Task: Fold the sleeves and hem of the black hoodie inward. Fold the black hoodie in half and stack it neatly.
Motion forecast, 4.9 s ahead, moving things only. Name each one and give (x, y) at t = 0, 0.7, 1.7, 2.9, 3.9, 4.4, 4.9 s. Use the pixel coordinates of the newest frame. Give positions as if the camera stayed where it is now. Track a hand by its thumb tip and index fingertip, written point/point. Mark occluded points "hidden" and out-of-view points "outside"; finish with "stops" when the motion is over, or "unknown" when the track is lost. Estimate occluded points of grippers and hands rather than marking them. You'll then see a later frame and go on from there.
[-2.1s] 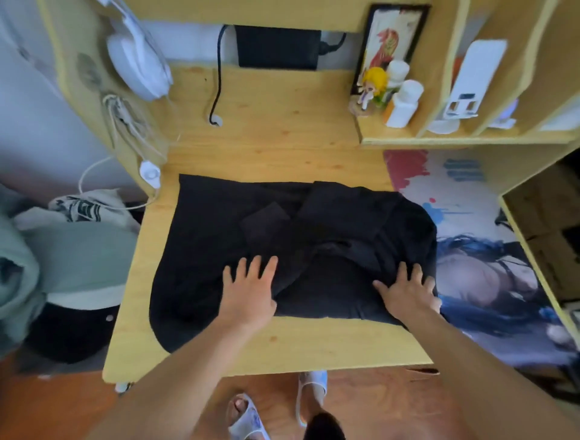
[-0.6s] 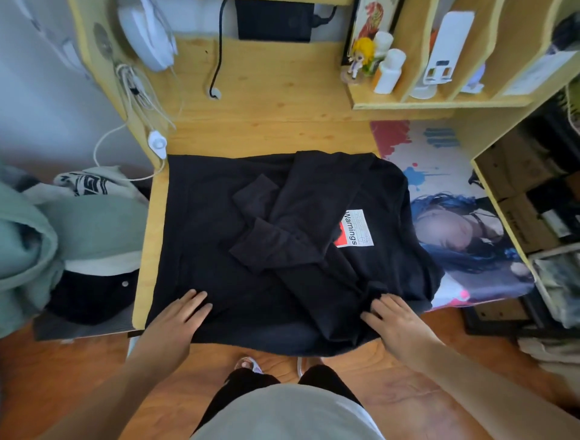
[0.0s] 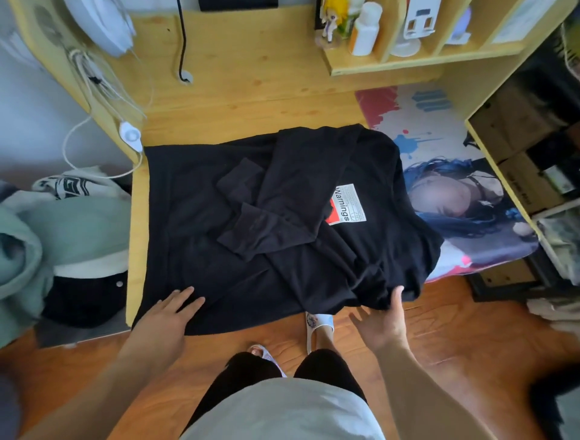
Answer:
black hoodie: (285, 231) (278, 201) (286, 181) (280, 166) (275, 191) stops
left hand: (178, 326)/(201, 286) (155, 250)/(172, 249) (213, 176)/(211, 173) (293, 164)/(288, 147) (338, 194)/(324, 181) (337, 179)/(322, 164) (322, 164)/(314, 147)
right hand: (395, 280)/(368, 280) (392, 225)/(392, 226) (352, 165)/(352, 153) (334, 124)/(344, 106) (373, 163)/(379, 155) (377, 140)/(382, 145) (355, 146)/(361, 134)

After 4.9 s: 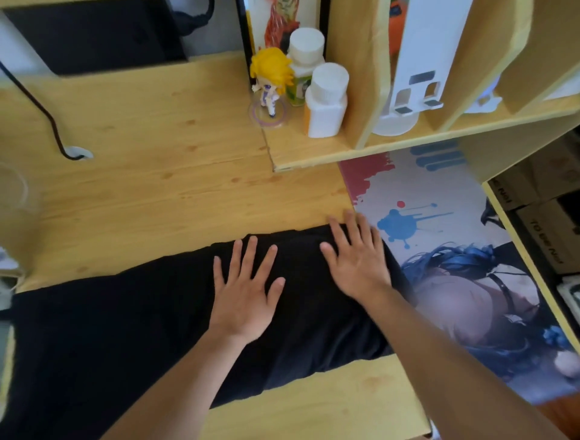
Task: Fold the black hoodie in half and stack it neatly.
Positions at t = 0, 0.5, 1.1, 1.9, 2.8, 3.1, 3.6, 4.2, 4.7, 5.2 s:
black hoodie: (208, 327) (234, 324) (212, 331) (206, 337) (194, 339) (207, 331) (198, 332) (214, 327) (203, 330) (196, 337)
left hand: (279, 277)/(270, 245) (157, 290)/(137, 264) (35, 332)/(32, 337) (28, 349)/(54, 330) (34, 380)/(61, 357) (44, 379)/(61, 348) (11, 315)/(25, 324) (8, 344)/(12, 360) (122, 317)/(109, 286) (51, 366)/(44, 337)
right hand: (328, 241)/(338, 216) (207, 281)/(222, 246) (204, 285)/(220, 249) (200, 284)/(206, 241) (162, 272)/(168, 258) (175, 239)/(188, 239) (120, 250)/(142, 255) (186, 254)/(202, 249) (173, 269)/(187, 237) (181, 291)/(199, 253)

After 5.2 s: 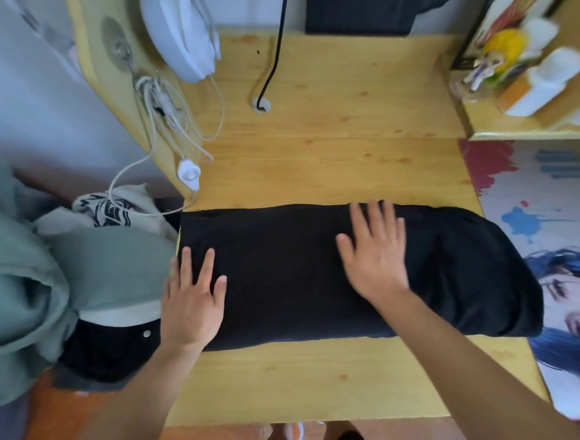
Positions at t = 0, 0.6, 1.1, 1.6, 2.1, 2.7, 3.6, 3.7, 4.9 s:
black hoodie: (349, 274) (357, 281) (370, 303) outside outside (543, 273) (539, 302) (543, 302) (456, 304)
left hand: (219, 274)/(208, 252) (210, 297)/(175, 302) (214, 291)/(217, 282) (568, 266)/(526, 195) (486, 306)/(433, 262) (405, 327)/(389, 294) (434, 330)/(429, 294) (437, 334)/(430, 296) (438, 316)/(402, 282)
right hand: (346, 231)/(360, 203) (312, 261)/(321, 236) (348, 320)/(352, 288) (560, 212)/(490, 215) (548, 257)/(549, 212) (549, 271)/(535, 264) (549, 306)/(574, 270) (499, 277)/(513, 241) (457, 355)/(485, 360)

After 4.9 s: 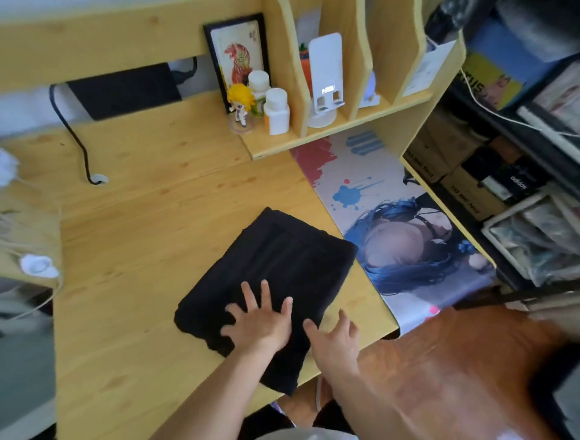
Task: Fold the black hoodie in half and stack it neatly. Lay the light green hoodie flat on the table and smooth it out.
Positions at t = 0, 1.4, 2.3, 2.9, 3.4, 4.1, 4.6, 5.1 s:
black hoodie: (267, 286) (391, 223) (371, 203) (384, 194) (378, 196) stops
light green hoodie: (25, 367) (25, 367) (25, 367) (25, 367) (25, 367) (25, 367) outside outside
left hand: (288, 296)/(263, 280) (384, 220)/(372, 222) (368, 236)/(356, 241) (326, 282)/(317, 271) outside outside outside outside
right hand: (306, 319)/(339, 312) (443, 195)/(434, 191) (427, 189)/(428, 191) (381, 224)/(367, 207) (188, 352)/(172, 333) outside outside outside

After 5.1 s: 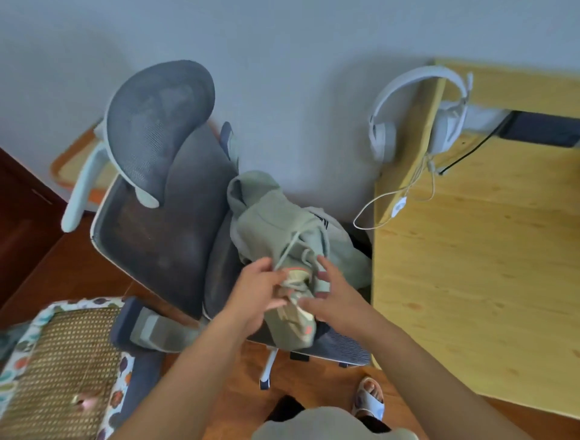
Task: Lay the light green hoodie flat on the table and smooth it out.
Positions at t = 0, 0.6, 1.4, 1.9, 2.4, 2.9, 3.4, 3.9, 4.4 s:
light green hoodie: (285, 249) (350, 282) (488, 318) (433, 333) (488, 306) outside outside (485, 280) (449, 319)
left hand: (289, 275)/(294, 271) (293, 209)/(302, 223) outside outside outside unknown
right hand: (295, 299)/(311, 258) (419, 266)/(417, 277) outside outside outside unknown

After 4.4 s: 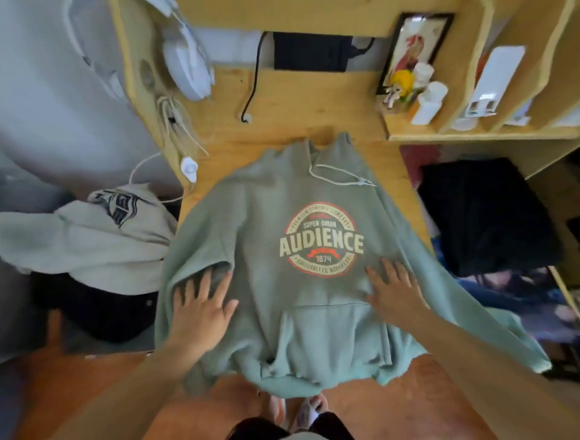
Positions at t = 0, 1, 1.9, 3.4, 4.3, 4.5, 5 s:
light green hoodie: (313, 268) (329, 266) (321, 249) (322, 238) (317, 243) (315, 247) (313, 252)
left hand: (229, 314)/(222, 288) (271, 318)/(266, 296) (274, 173)/(266, 171) (282, 139)/(266, 113) (256, 271)/(247, 251) (181, 300)/(165, 276) (196, 293)/(174, 279)
right hand: (366, 296)/(369, 266) (537, 243)/(531, 230) (357, 158)/(367, 165) (337, 133)/(343, 91) (347, 258)/(350, 239) (371, 289)/(379, 273) (409, 295)/(419, 283)

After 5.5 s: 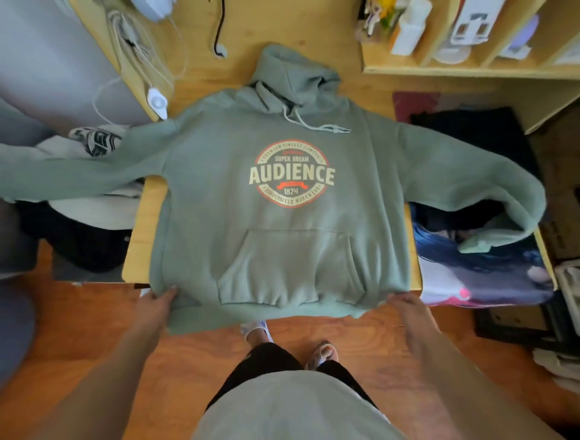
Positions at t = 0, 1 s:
left hand: (176, 286)/(170, 288) (239, 167)/(232, 151)
right hand: (382, 301)/(383, 299) (302, 104)/(317, 75)

